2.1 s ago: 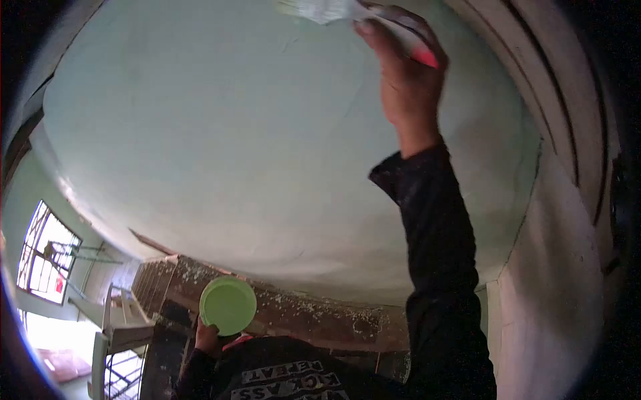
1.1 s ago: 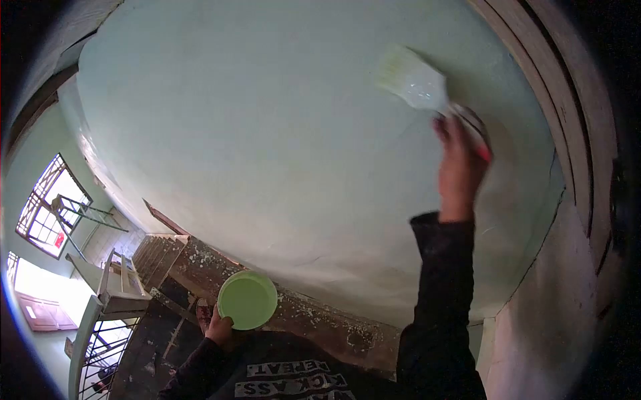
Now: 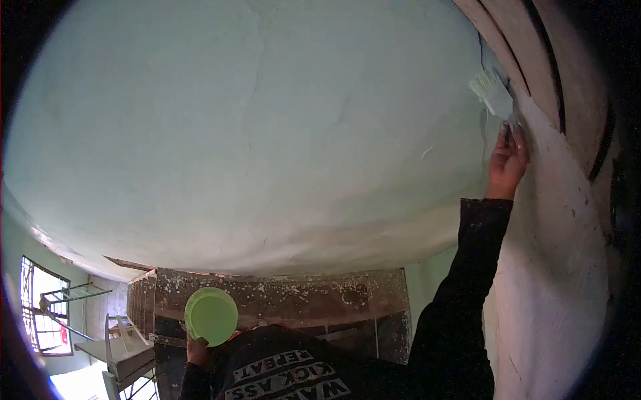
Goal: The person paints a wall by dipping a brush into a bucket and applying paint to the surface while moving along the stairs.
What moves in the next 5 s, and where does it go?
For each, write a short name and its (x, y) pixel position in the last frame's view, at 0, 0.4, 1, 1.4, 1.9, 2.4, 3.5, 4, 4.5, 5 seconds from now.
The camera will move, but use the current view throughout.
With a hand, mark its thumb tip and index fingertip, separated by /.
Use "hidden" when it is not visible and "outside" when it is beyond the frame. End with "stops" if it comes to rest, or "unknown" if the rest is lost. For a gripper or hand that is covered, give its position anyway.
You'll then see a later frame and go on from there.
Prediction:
white paintbrush with red handle tip: (499, 105) (469, 149) (466, 148) (510, 119) (456, 48) (497, 106) (433, 180) (438, 176) (502, 96) (462, 117)
small bucket of green paint: (211, 317) (220, 316) (217, 323) (218, 322) (223, 321) (213, 323) (219, 326) stops
left hand: (202, 336)/(200, 333) (213, 342)/(206, 324) (205, 350)/(202, 330) (211, 347)/(205, 326) (211, 347)/(208, 329) (207, 348)/(200, 329) (212, 345)/(205, 333) (209, 347)/(204, 334) (216, 354)/(205, 332) (212, 353)/(204, 333)
right hand: (518, 134)/(515, 125) (494, 161)/(492, 151) (483, 161)/(486, 150) (513, 140)/(518, 130) (451, 55)/(461, 46) (494, 124)/(499, 113) (442, 195)/(442, 185) (444, 194)/(442, 184) (509, 121)/(511, 105) (476, 137)/(476, 123)

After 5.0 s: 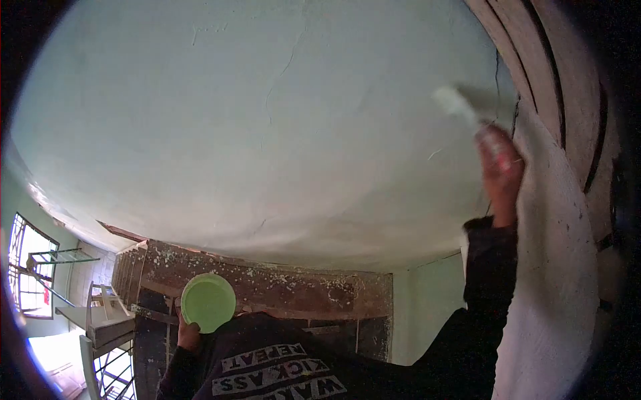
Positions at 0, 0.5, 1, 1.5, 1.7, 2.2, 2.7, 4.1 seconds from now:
white paintbrush with red handle tip: (473, 122) (406, 161) (444, 85) (467, 22) (338, 104) (335, 1) outside hidden
left hand: (197, 327)/(191, 305) (194, 327)/(188, 308) (194, 328)/(190, 311) (192, 325)/(187, 305) (191, 327)/(185, 308) (192, 326)/(189, 313) (193, 326)/(188, 310) (186, 326)/(182, 317)
right hand: (483, 142)/(485, 129) (421, 175)/(417, 160) (451, 118)/(449, 94) (473, 48)/(474, 28) (362, 144)/(344, 119) (359, 38)/(338, 5) outside unknown

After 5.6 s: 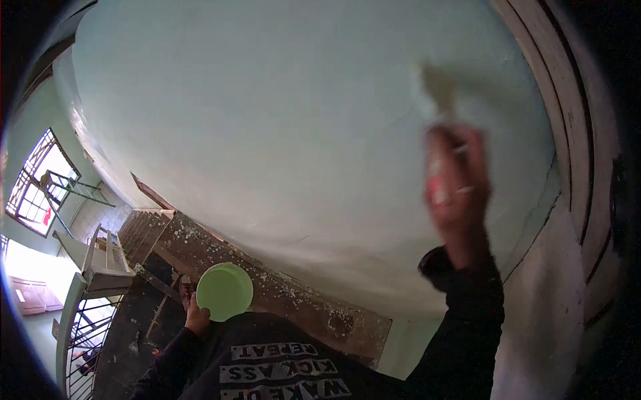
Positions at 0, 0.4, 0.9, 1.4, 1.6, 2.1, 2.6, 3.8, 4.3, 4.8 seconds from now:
white paintbrush with red handle tip: (433, 122) (421, 163) (443, 198) (433, 229) (521, 207) (449, 258) (495, 254) (238, 287) (247, 275) (249, 270)
small bucket of green paint: (224, 292) (225, 294) (225, 295) (229, 296) (232, 296) (235, 299) (260, 309) (236, 277) (239, 276) (231, 271)
left hand: (204, 311)/(199, 292) (208, 313)/(206, 293) (207, 315)/(206, 294) (212, 316)/(209, 289) (217, 316)/(212, 293) (219, 321)/(218, 301) (249, 328)/(243, 311) (213, 286)/(222, 273) (222, 298)/(215, 291) (212, 291)/(213, 278)
right hand: (437, 162)/(432, 133) (425, 199)/(419, 175) (446, 222)/(448, 207) (436, 246)/(439, 236) (525, 223)/(527, 214) (451, 273)/(452, 264) (491, 270)/(495, 261) (237, 287)/(240, 283) (251, 277)/(253, 269) (261, 268)/(261, 269)

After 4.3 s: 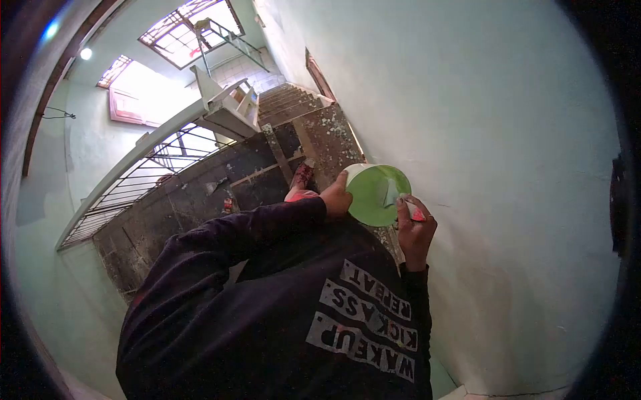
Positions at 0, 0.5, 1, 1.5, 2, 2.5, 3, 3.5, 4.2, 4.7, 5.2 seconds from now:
white paintbrush with red handle tip: (399, 200) (400, 197) (505, 106) hidden hidden hidden hidden hidden hidden hidden hidden
small bucket of green paint: (377, 194) (370, 185) (362, 167) (334, 164) (335, 164) (330, 167) (329, 170) (328, 172) (330, 175) (338, 177) (326, 174)
left hand: (345, 202)/(343, 191) (339, 189)/(348, 179) (339, 176)/(349, 165) (307, 176)/(308, 160) (307, 180)/(310, 163) (303, 181)/(307, 163) (304, 184)/(309, 167) (303, 189)/(309, 169) (303, 192)/(309, 169) (309, 187)/(311, 171) (302, 191)/(305, 168)
right hand: (401, 205)/(408, 200) (414, 205)/(411, 205) (530, 145)/(529, 138) unknown

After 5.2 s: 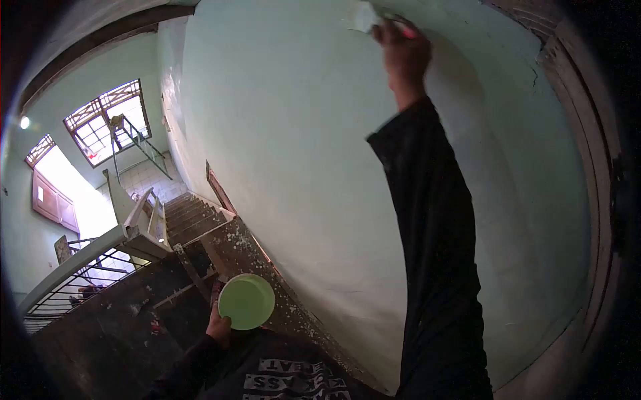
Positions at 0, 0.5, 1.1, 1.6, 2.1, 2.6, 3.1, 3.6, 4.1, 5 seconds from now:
white paintbrush with red handle tip: (377, 20) (528, 126) (514, 103) (438, 78) (523, 149) (401, 257) (284, 307) (325, 327) (322, 339) (328, 335)
small bucket of green paint: (246, 301) (243, 294) (244, 295) (253, 291) (248, 297) (264, 292) (277, 294) (287, 311) (300, 325) (281, 306)
left hand: (230, 319)/(227, 298) (223, 311)/(222, 293) (228, 315)/(227, 295) (234, 308)/(232, 291) (233, 314)/(234, 296) (244, 306)/(245, 289) (254, 306)/(247, 288) (263, 320)/(261, 300) (276, 337)/(277, 319) (255, 315)/(256, 313)
right hand: (381, 24)/(385, 23) (546, 156)/(547, 149) (524, 129)/(529, 116) (457, 91)/(459, 78) (528, 178)/(533, 167) (421, 276)/(423, 263) (284, 309)/(286, 307) (337, 330)/(334, 326) (342, 343)/(340, 345) (340, 339)/(336, 341)

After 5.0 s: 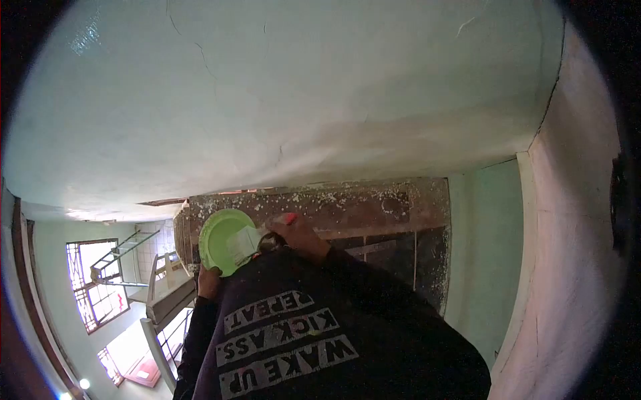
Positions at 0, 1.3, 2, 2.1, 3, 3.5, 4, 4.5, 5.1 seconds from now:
white paintbrush with red handle tip: (256, 237) (24, 150) hidden hidden hidden (19, 183) (20, 162) hidden hidden
small bucket of green paint: (227, 241) (214, 256) (210, 256) (220, 249) (195, 270) (199, 270) (206, 267) (207, 268) (212, 263)
left hand: (218, 272)/(219, 269) (214, 280)/(202, 269) (209, 284)/(198, 269) (217, 278)/(210, 268) (201, 294)/(189, 285) (206, 294)/(194, 284) (213, 294)/(198, 286) (214, 293)/(200, 285) (217, 289)/(206, 282)
right hand: (271, 228)/(275, 230) (25, 148)/(30, 125) unknown

